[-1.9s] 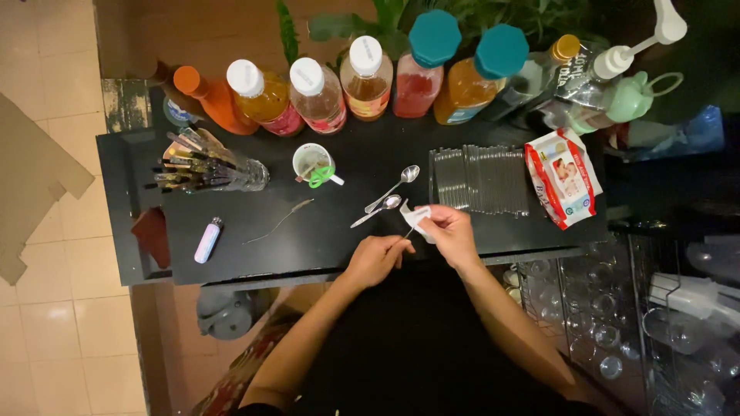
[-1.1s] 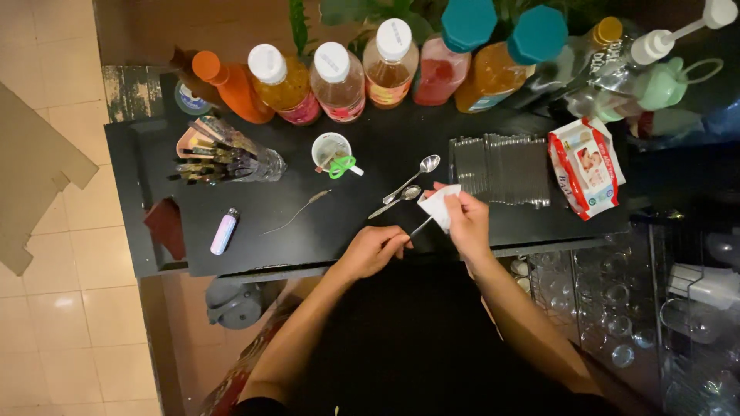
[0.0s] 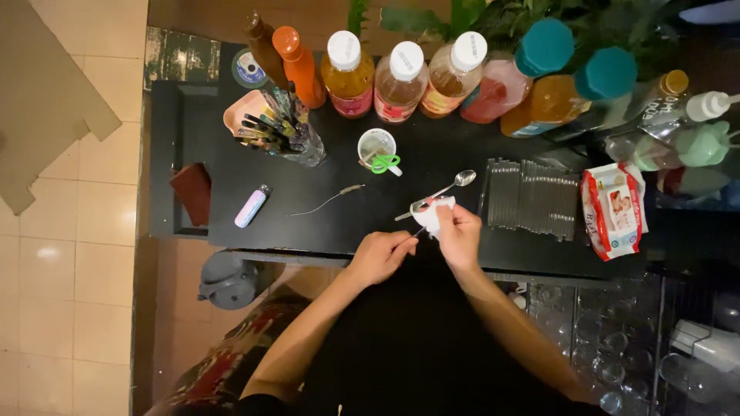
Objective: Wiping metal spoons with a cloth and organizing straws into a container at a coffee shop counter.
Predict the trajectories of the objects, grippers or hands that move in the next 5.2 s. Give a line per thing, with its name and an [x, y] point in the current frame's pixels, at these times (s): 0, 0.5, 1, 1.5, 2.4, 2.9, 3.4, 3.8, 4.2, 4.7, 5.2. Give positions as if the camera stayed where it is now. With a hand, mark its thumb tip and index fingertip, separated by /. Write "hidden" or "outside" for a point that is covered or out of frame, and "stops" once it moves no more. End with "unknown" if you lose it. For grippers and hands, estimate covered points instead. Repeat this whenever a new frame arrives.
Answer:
white wipe cloth: [431, 215] [446, 212] [454, 224] [467, 222] [422, 209] [396, 216] [426, 202] [430, 215] [452, 218] [501, 217] [460, 234]
small metal spoon: [422, 230] [440, 229] [473, 213] [476, 235] [409, 225] [397, 202] [411, 219] [425, 226] [448, 229] [433, 213] [434, 210]
left hand: [415, 243]/[409, 252] [432, 241]/[423, 252] [453, 238]/[447, 249] [457, 247]/[447, 257] [406, 240]/[403, 253] [386, 226]/[399, 241] [404, 228]/[406, 238] [418, 235]/[419, 242] [438, 240]/[437, 247] [420, 225]/[413, 228] [358, 166]/[360, 184]
right hand: [437, 207]/[429, 203] [455, 202]/[443, 193] [458, 221]/[449, 213] [470, 219]/[469, 209] [422, 201]/[417, 195] [400, 214]/[388, 212] [441, 198]/[431, 178] [449, 213]/[434, 204] [466, 215]/[452, 210] [510, 216]/[500, 206] [469, 234]/[459, 233]

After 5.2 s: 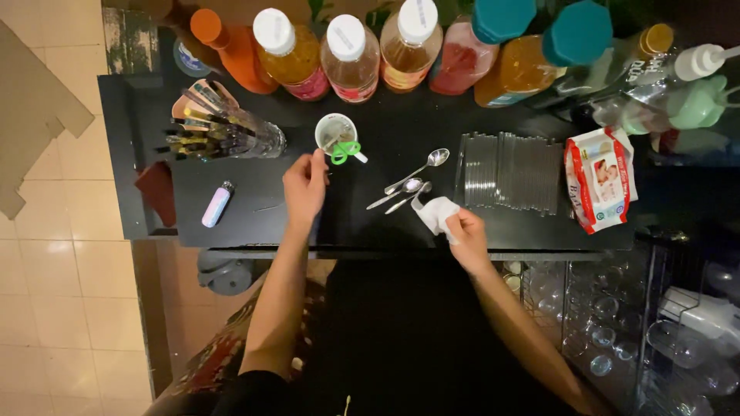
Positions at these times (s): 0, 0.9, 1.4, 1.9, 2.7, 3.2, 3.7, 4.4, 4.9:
white wipe cloth: [437, 215] [395, 188] [395, 189] [375, 194] [382, 193] [401, 184] [394, 180] [424, 168] [440, 171]
small metal fork: [327, 147] [376, 216] [380, 197] [372, 200] [374, 197] [380, 193] [381, 207] [413, 202] [426, 202]
left hand: [319, 152]/[326, 171] [375, 225]/[376, 230] [379, 209]/[380, 202] [371, 205]/[374, 196] [376, 206]/[374, 201] [373, 203]/[374, 195] [378, 215]/[382, 206] [404, 212]/[409, 205] [417, 215]/[419, 207]
right hand: [446, 214]/[437, 213] [405, 187]/[393, 187] [404, 196]/[401, 196] [381, 203]/[375, 193] [379, 205]/[377, 198] [399, 188]/[395, 187] [398, 188]/[396, 180] [428, 182]/[422, 176] [440, 169]/[433, 164]

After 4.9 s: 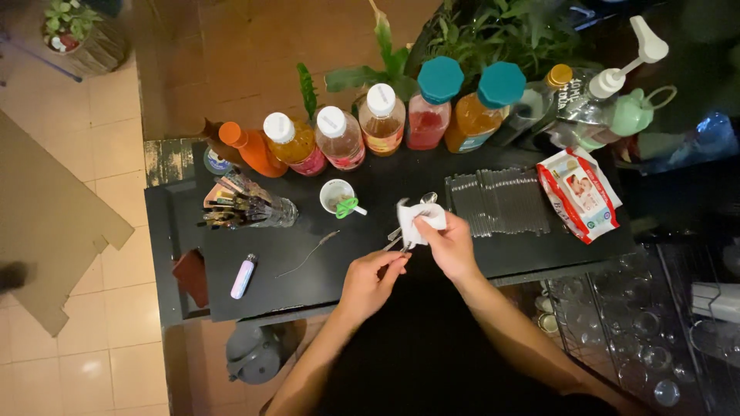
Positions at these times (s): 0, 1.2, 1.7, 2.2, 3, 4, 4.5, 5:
white wipe cloth: [419, 222] [450, 218] [454, 222] [434, 225] [390, 229] [363, 233] [391, 221] [380, 233]
small metal fork: [408, 248] [413, 245] [396, 232] stops
green-handled scissors: [346, 206] [346, 206] [346, 206] [362, 218] [349, 250] [369, 255] [385, 254] [382, 258]
left hand: [403, 261]/[405, 255] [401, 260]/[402, 255] [363, 228]/[357, 231] [362, 232]/[376, 233] [347, 272]/[346, 270] [357, 268]/[362, 264] [371, 271]/[370, 267] [365, 272]/[367, 268]
right hand: [419, 220]/[412, 217] [451, 220]/[446, 219] [458, 217]/[446, 214] [440, 221]/[428, 219] [390, 228]/[382, 215] [375, 223]/[357, 230] [392, 215]/[385, 221] [383, 235]/[377, 242]

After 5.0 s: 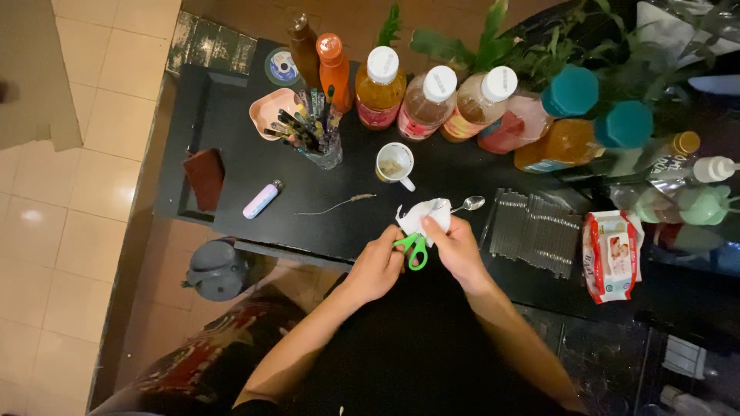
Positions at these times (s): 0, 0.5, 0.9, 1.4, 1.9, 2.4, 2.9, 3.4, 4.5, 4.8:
white wipe cloth: [423, 217] [426, 222] [432, 226] [438, 210] [463, 192] [495, 226] [488, 245] [490, 249] [478, 244] [473, 241]
metal spoon: [426, 225] [426, 225] [426, 225] [426, 225] [426, 225] [426, 225] [426, 225] [426, 225] [391, 190] [372, 162]
small metal fork: [427, 221] [427, 221] [427, 221] [427, 221] [427, 221] [427, 221] [427, 221] [427, 221] [393, 189] [373, 160]
green-handled scissors: [416, 243] [419, 244] [424, 241] [428, 228] [427, 229] [382, 173] [382, 173] [409, 170] stops
left hand: [397, 250]/[399, 247] [400, 255]/[402, 249] [405, 252]/[408, 243] [409, 238]/[410, 232] [407, 235]/[409, 230] [377, 190]/[375, 172] [388, 186]/[376, 162] [390, 180]/[381, 169] [382, 195]/[389, 199] [368, 167]/[367, 162]
right hand: [426, 221]/[415, 225] [429, 228]/[418, 231] [435, 230]/[426, 231] [437, 213]/[430, 214] [466, 191]/[458, 189] [501, 221]/[491, 216] [495, 242]/[483, 237] [495, 245]/[484, 239] [483, 238]/[472, 234] [478, 236]/[467, 233]

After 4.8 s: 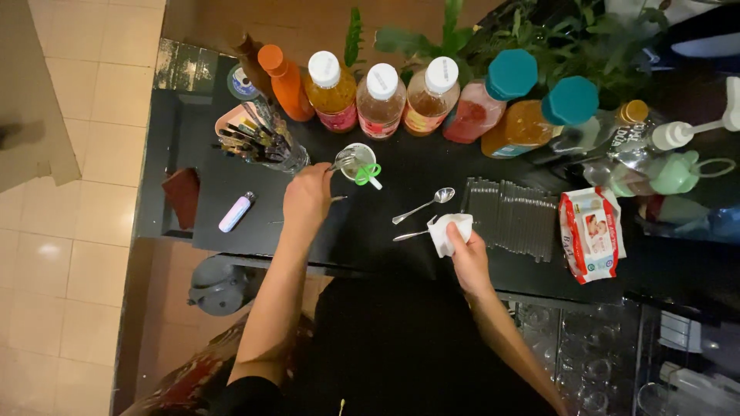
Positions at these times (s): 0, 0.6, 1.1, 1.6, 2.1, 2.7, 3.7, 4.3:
white wipe cloth: [449, 232] [456, 236] [466, 235] [462, 235] [452, 234] [452, 232] [413, 223] [420, 236]
small metal spoon: [414, 235] [414, 235] [421, 222] [404, 211] [326, 178] hidden hidden hidden
long metal spoon: [423, 206] [423, 206] [427, 208] [416, 222] [327, 177] hidden hidden hidden
left hand: [330, 170]/[330, 166] [366, 184]/[349, 165] [407, 230]/[404, 218] [391, 231]/[393, 224] [322, 187]/[325, 176] [366, 212]/[357, 202] [383, 232]/[388, 231] [398, 232]/[404, 215]
right hand: [452, 227]/[443, 225] [460, 230]/[450, 228] [472, 231]/[463, 226] [467, 230]/[457, 226] [458, 227]/[449, 225] [458, 230]/[448, 227] [434, 246]/[434, 237] [467, 221]/[486, 202]

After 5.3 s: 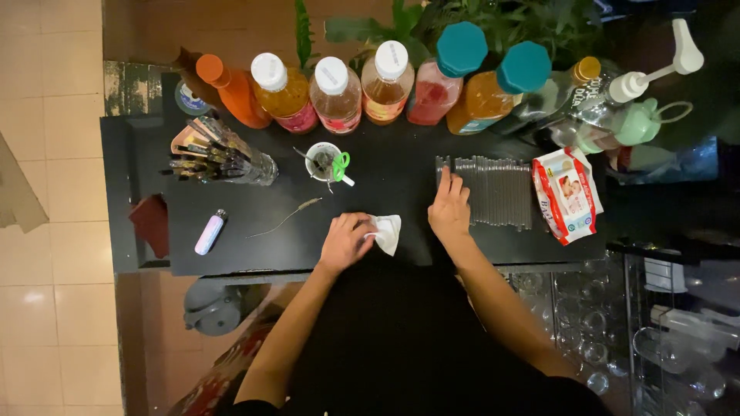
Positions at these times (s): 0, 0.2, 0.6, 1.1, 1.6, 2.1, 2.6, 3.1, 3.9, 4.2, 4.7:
bunch of clear straws: [443, 179] [436, 179] [433, 178] [432, 172] [348, 164] [330, 161] [337, 161] [337, 161] hidden hidden hidden
bunch of clear straws: [462, 174] [462, 174] [462, 174] [462, 174] [462, 174] [462, 174] [440, 180] [426, 181] [338, 163] [330, 163] [334, 168]
right hand: [438, 205]/[447, 169] [436, 205]/[448, 166] [437, 197]/[440, 172] [436, 185]/[437, 173] [350, 168]/[350, 158] [321, 160]/[324, 146] [427, 199]/[433, 175] [433, 202]/[430, 179] [348, 175]/[339, 169] [330, 177]/[325, 163] [453, 178]/[451, 172]

